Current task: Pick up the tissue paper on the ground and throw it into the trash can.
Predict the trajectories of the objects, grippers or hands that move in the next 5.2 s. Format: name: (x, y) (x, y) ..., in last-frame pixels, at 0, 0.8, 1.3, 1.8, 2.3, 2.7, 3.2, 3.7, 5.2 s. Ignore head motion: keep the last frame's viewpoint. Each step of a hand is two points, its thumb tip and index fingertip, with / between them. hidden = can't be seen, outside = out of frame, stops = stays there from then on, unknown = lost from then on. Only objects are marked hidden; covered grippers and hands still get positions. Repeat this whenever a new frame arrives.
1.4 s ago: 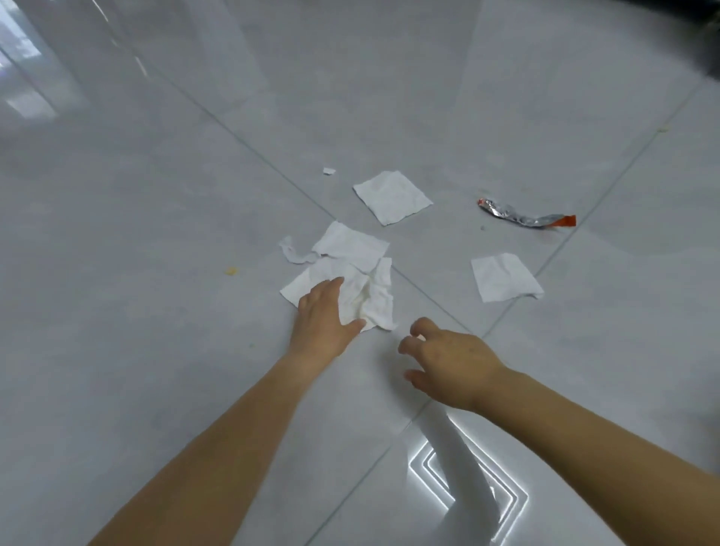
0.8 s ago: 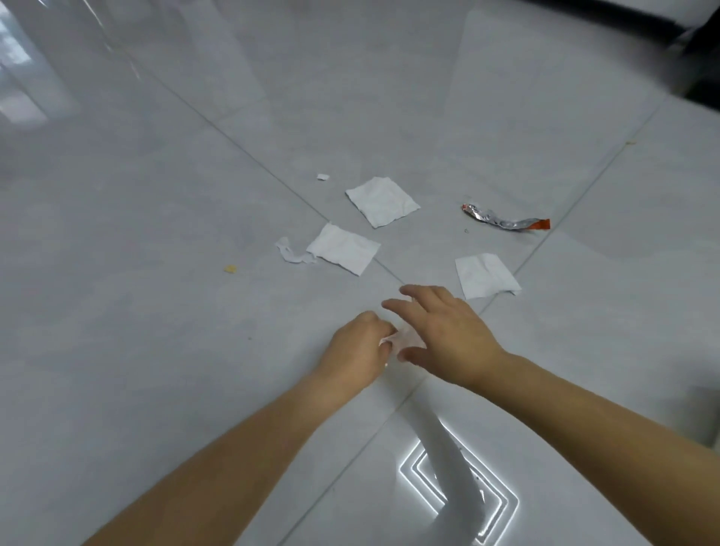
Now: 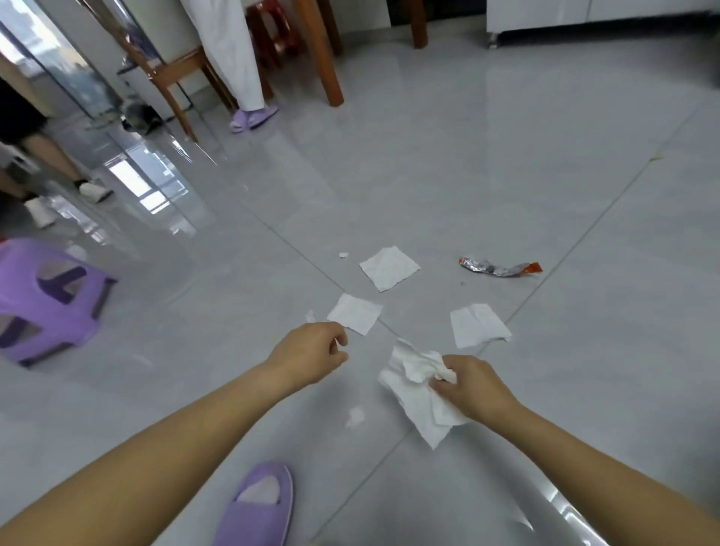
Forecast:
large crumpled white tissue: (421, 390) (376, 328) (389, 359) (342, 423) (378, 374) (563, 406) outside outside hidden
rectangular white tissue: (356, 313) (356, 313) (356, 313) (360, 318) (379, 331) (499, 328) outside hidden hidden
thin torn tissue strip: (311, 316) (311, 316) (330, 323) hidden hidden hidden hidden hidden hidden
left hand: (344, 349)/(343, 341) (279, 340)/(276, 336) (325, 334)/(324, 331) (356, 323)/(361, 311) (374, 333)/(374, 329) (498, 323)/(518, 297) outside outside (366, 286)/(362, 280)
right hand: (433, 378)/(450, 388) (386, 332)/(387, 333) (397, 355)/(406, 361) (352, 414)/(359, 407) (393, 376)/(390, 361) (579, 378)/(543, 374) outside outside (451, 335)/(459, 324)

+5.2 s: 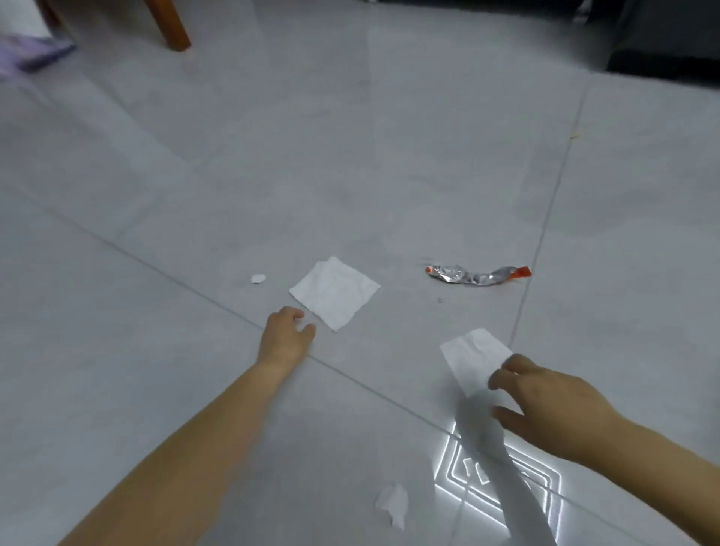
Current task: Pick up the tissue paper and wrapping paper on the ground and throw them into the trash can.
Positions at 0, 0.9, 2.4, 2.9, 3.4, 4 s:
square white tissue: (334, 292) (358, 305) (593, 504) hidden outside hidden
white tissue with a folded corner: (477, 359) (477, 359) outside hidden hidden hidden
silver and orange foil wrapper: (477, 277) (471, 284) outside outside outside hidden
left hand: (312, 325)/(300, 315) (349, 308)/(356, 308) (577, 480)/(600, 485) unknown
right hand: (485, 400)/(480, 374) (489, 296)/(483, 297) outside unknown

